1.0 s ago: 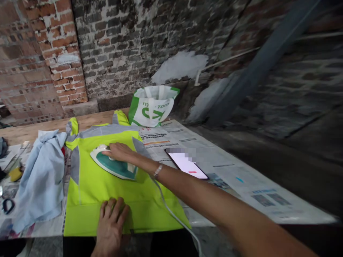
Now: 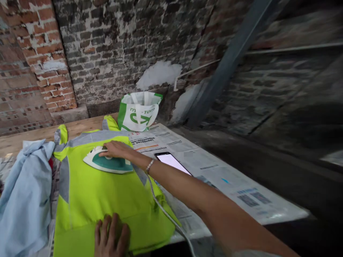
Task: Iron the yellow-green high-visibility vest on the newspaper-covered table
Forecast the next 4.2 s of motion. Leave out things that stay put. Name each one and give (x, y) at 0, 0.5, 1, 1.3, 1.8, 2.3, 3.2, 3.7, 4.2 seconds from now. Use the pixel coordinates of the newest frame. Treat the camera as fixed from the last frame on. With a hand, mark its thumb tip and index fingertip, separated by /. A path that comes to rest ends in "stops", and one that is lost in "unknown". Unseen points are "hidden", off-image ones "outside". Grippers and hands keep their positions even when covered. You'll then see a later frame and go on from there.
white and teal clothes iron: (108, 161) (110, 149) (120, 195) (113, 169) (105, 152) (110, 143) (108, 172) (115, 188) (107, 147)
left hand: (130, 245)/(127, 228) (132, 247)/(128, 227) (141, 250)/(142, 231) outside/(141, 235) (79, 161)/(77, 157) (78, 162)/(73, 157) (73, 155)/(69, 153) (75, 167)/(75, 163) (77, 174)/(77, 169)
right hand: (99, 156)/(105, 151) (104, 147)/(107, 143) (113, 190)/(114, 182) (111, 162)/(109, 158) (101, 146)/(99, 143) (108, 138)/(107, 135) (108, 166)/(106, 164) (114, 179)/(109, 176) (107, 142)/(106, 138)

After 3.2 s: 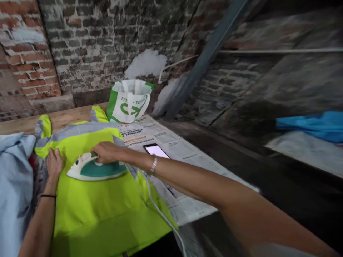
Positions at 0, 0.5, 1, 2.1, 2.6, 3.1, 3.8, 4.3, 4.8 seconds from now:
white and teal clothes iron: (97, 168) (105, 186) (95, 140) (87, 158) (94, 137) (101, 154) (96, 166) (87, 150) (97, 207)
left hand: (56, 150)/(51, 149) (60, 164)/(59, 160) (62, 172)/(62, 166) (61, 168)/(52, 163) (65, 167)/(58, 163) (63, 165)/(57, 161) (60, 166)/(52, 163) unknown
right hand: (97, 162)/(95, 159) (104, 177)/(99, 172) (95, 135)/(94, 130) (85, 150)/(83, 146) (93, 133)/(92, 128) (101, 149)/(97, 146) (95, 159)/(92, 155) (86, 145)/(84, 142) (98, 194)/(94, 192)

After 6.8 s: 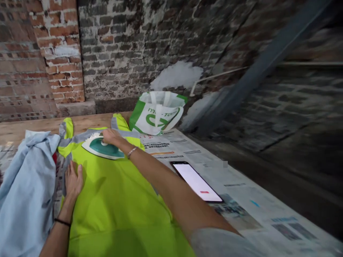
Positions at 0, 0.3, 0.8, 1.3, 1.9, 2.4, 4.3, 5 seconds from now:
white and teal clothes iron: (103, 147) (105, 147) (129, 203) (117, 152) (119, 159) (120, 188) hidden (104, 146)
left hand: (79, 165)/(71, 161) (77, 164)/(70, 159) (76, 160)/(69, 158) (75, 163)/(69, 159) (76, 163)/(70, 159) (76, 163)/(69, 160) (86, 169)/(75, 161) (82, 161)/(74, 156)
right hand: (104, 141)/(102, 137) (105, 142)/(103, 137) (131, 193)/(127, 189) (117, 147)/(115, 144) (121, 154)/(118, 152) (120, 178)/(116, 174) unknown

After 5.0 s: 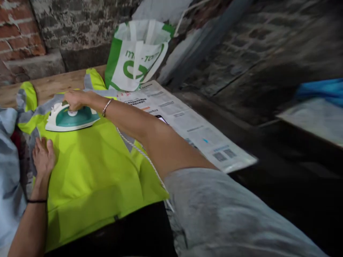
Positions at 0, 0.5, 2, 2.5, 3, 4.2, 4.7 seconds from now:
white and teal clothes iron: (72, 118) (99, 172) (81, 149) (84, 166) (99, 152) (87, 141) (81, 109)
right hand: (72, 112)/(69, 109) (101, 162)/(97, 158) (78, 141)/(76, 136) (84, 159)/(80, 156) (100, 144)/(96, 140) (87, 133)/(83, 128) (80, 103)/(77, 98)

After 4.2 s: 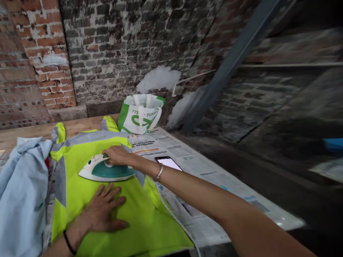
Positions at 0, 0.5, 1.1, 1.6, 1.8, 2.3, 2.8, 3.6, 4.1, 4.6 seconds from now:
white and teal clothes iron: (107, 169) (103, 143) (99, 168) (100, 143) (103, 143) (111, 174) (114, 181) (113, 170) (117, 186) (103, 147)
left hand: (126, 228)/(125, 199) (128, 235)/(128, 200) unknown
right hand: (107, 162)/(104, 158) (102, 138)/(100, 134) (98, 159)/(95, 156) (99, 139)/(98, 134) (103, 140)/(101, 135) (113, 168)/(110, 165) (114, 171)/(110, 167) (114, 164)/(111, 161) (118, 177)/(115, 173) (103, 142)/(103, 137)

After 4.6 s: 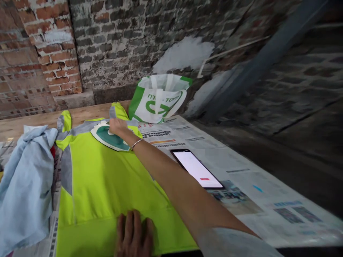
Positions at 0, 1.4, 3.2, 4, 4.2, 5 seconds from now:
white and teal clothes iron: (110, 136) (102, 139) (112, 133) (120, 170) (113, 143) (117, 183)
left hand: (162, 245)/(150, 219) (125, 248)/(117, 222) unknown
right hand: (110, 131)/(110, 125) (102, 131)/(100, 127) (113, 129)/(109, 124) (121, 158)/(117, 154) (113, 134)/(111, 131) (116, 171)/(112, 166)

